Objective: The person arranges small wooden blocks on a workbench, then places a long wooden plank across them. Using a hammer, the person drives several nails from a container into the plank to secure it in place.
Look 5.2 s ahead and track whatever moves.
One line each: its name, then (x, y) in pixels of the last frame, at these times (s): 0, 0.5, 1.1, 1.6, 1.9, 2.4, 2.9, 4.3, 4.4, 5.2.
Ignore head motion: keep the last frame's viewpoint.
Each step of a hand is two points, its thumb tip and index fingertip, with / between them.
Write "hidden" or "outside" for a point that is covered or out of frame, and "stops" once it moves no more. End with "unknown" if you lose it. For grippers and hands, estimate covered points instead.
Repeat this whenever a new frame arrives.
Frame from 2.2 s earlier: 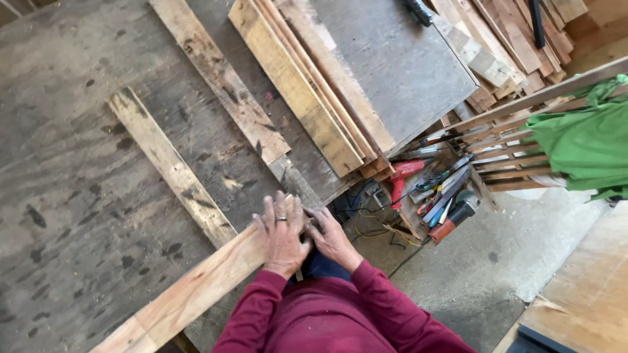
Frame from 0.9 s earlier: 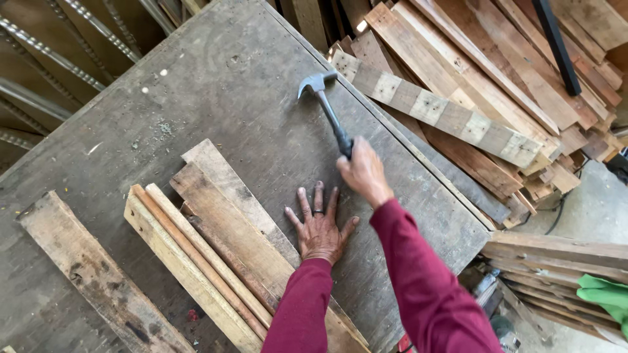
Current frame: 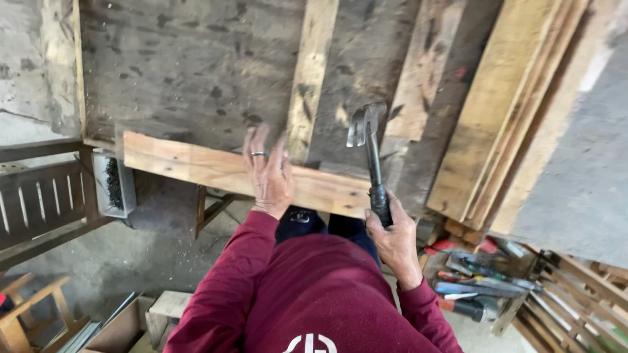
claw hammer with black grip: (374, 165) (391, 135) (361, 167) stops
long pale wooden plank: (245, 175) (222, 186) (193, 202) outside stops
left hand: (289, 155)/(289, 134) (277, 168)/(278, 151) (267, 233)/(265, 222) (205, 272)/(204, 262) (146, 274)/(145, 266) (110, 229)/(112, 226) (111, 223)/(113, 221) (106, 227)/(115, 226) (107, 228)/(117, 227) (89, 230)/(98, 228)
right hand: (368, 212)/(378, 189) (378, 184)/(395, 158) (317, 235)/(317, 223) (195, 285)/(184, 272) (131, 283)/(125, 277) (102, 221)/(89, 214) (111, 213)/(105, 211) (111, 219)/(111, 214) (111, 217)/(113, 214) (93, 225)/(93, 218)

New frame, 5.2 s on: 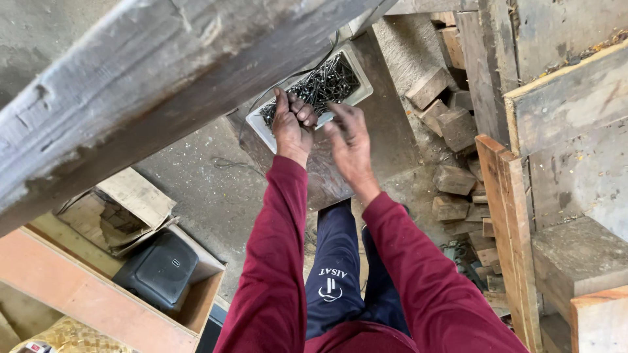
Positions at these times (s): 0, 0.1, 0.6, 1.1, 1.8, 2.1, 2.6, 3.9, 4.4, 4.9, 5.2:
handful of dark nails: (292, 110) (296, 109) (303, 117) (307, 126) (277, 110) (290, 123) (290, 121) (426, 274) outside outside outside
left hand: (273, 87)/(290, 100) (277, 85)/(294, 93) (290, 93)/(300, 86) (296, 106)/(306, 111) (247, 95)/(269, 101) (258, 100)/(280, 108) (261, 88)/(280, 99) (417, 234)/(421, 261) outside outside outside
right hand: (324, 127)/(327, 110) (328, 126)/(328, 113) (312, 132)/(317, 133) (321, 90)/(318, 79) (340, 98)/(343, 100) (317, 120)/(317, 121) (318, 136)/(317, 144) (409, 273)/(411, 272) outside outside outside

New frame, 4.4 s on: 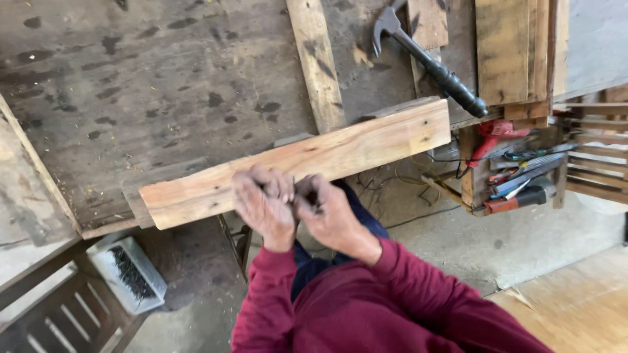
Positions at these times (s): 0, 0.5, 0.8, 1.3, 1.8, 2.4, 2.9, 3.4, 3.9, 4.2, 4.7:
claw hammer with black grip: (425, 60) (425, 60) (425, 60) (425, 47) (486, 140) (447, 196) (431, 195) (443, 185) (457, 187) (456, 180) (574, 252)
long pale wooden plank: (299, 163) (299, 163) (299, 163) (299, 163) (322, 135) (334, 133) (330, 137) stops
handful of dark nails: (275, 191) (366, 114) (385, 112) (418, 107) (427, 108) (440, 93) (429, 97) (422, 112) (422, 121) (421, 121) (414, 101)
left hand: (238, 183)/(262, 184) (346, 94)/(366, 101) (400, 104)/(403, 106) (432, 103)/(427, 99) (441, 103)/(434, 101) (444, 93)/(439, 89) (435, 96)/(430, 91) (437, 114)/(435, 109) (442, 120)/(441, 114) (440, 121)/(439, 115) (424, 99)/(424, 90)
right hand: (299, 200)/(304, 195) (391, 126)/(400, 122) (404, 113)/(410, 112) (435, 82)/(447, 60) (470, 175)/(471, 170) (444, 224)/(441, 223) (430, 221)/(435, 223) (435, 212)/(434, 214) (448, 212)/(442, 215) (450, 210)/(445, 214) (493, 220)/(484, 208)

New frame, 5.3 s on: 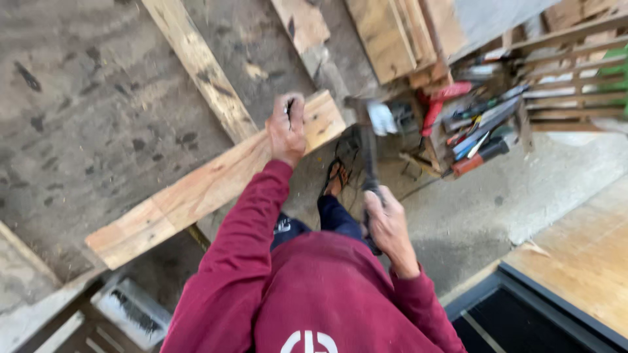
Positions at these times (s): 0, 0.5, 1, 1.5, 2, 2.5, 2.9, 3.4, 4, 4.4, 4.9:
claw hammer with black grip: (370, 167) (391, 154) (395, 151) (353, 170) (352, 178) (354, 176) (373, 182) (467, 205) (346, 170) (348, 175) (345, 167)
long pale wooden plank: (218, 179) (214, 181) (216, 182) (218, 193) (218, 193) (218, 193) (207, 188) stops
handful of dark nails: (289, 107) (285, 101) (283, 108) (276, 103) (289, 154) (279, 139) (291, 138) (270, 137) (254, 135) (256, 142) (253, 138)
left hand: (298, 102)/(298, 100) (293, 98)/(287, 90) (293, 97)/(289, 96) (283, 104)/(284, 98) (289, 143)/(288, 140) (299, 130)/(296, 129) (302, 134)/(300, 126) (276, 126)/(276, 123) (259, 126)/(260, 128) stops
right hand: (372, 189)/(370, 192) (390, 186)/(386, 190) (388, 197)/(383, 191) (365, 204)/(366, 210) (362, 210)/(364, 215) (359, 208)/(358, 212) (368, 219)/(366, 215) (382, 211)/(376, 206) (353, 201)/(353, 206) (366, 198)/(362, 199) (352, 194)/(354, 201)

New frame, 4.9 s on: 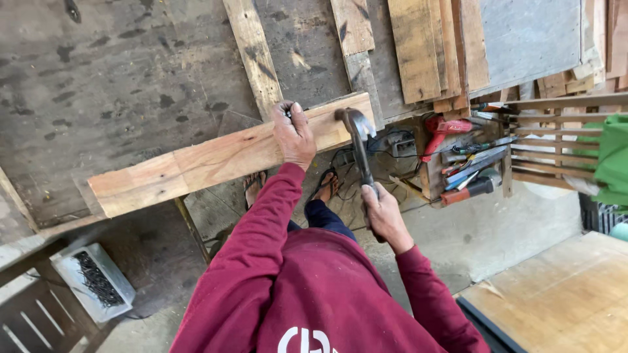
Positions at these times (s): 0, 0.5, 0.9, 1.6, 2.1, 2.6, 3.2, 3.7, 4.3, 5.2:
claw hammer with black grip: (363, 165) (382, 109) (388, 77) (398, 97) stops
long pale wooden plank: (234, 155) (240, 153) (240, 153) (240, 153) (223, 162) (231, 153) (249, 142) (263, 149) (252, 147) (252, 151)
handful of dark nails: (289, 115) (284, 115) (202, 222) (82, 211) (74, 199) (80, 270) (183, 209) (254, 166) (255, 165) hidden
thick grey wooden block: (88, 191) (88, 191) (88, 191) (84, 199) (93, 189) (65, 190) stops
left hand: (296, 105)/(295, 107) (299, 113)/(303, 113) (204, 208)/(213, 212) (117, 224)/(58, 180) (97, 221)/(73, 166) (110, 251)/(97, 245) (251, 173)/(234, 120) (261, 181)/(239, 131) (265, 179)/(237, 129) (326, 144)/(314, 103)
right hand: (370, 189)/(368, 196) (379, 144)/(388, 142) (391, 114)/(395, 98) (252, 207)/(249, 204) (188, 192)/(183, 196) (194, 196)/(197, 193) (257, 171)/(268, 139) (262, 169)/(258, 135) (267, 171)/(258, 142) (306, 138)/(307, 123)

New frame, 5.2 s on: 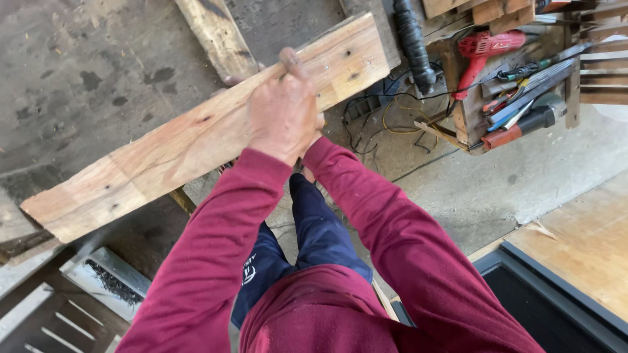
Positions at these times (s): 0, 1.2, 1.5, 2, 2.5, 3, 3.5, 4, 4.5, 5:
claw hammer with black grip: (405, 20) (405, 20) (405, 20) (405, 20) (405, 20) (405, 20) (405, 20) (420, 31) (324, 217) (307, 216)
long pale wooden plank: (211, 127) (217, 121) (222, 134) (222, 134) (222, 134) (222, 134) (222, 134) (222, 134) (221, 134) (216, 136)
handful of dark nails: hidden (209, 146) (191, 170) (207, 178) (220, 167) (323, 172) (265, 147) (230, 149) (228, 149) hidden
left hand: (307, 105)/(278, 46) (229, 165)/(174, 102) (211, 172)/(204, 162) (199, 156)/(207, 152) (186, 131)/(209, 142) (317, 132)/(333, 126) (286, 132)/(286, 126) (247, 130)/(242, 122) (245, 142)/(242, 134) (246, 147)/(246, 140)
right hand: (285, 97)/(284, 76) (239, 148)/(229, 111) (250, 167)/(246, 130) (224, 197)/(228, 184) (247, 171)/(250, 170) (351, 139)/(352, 140) (408, 82)/(428, 64) (418, 101)/(425, 98) (320, 255)/(324, 243) (305, 255)/(310, 248)

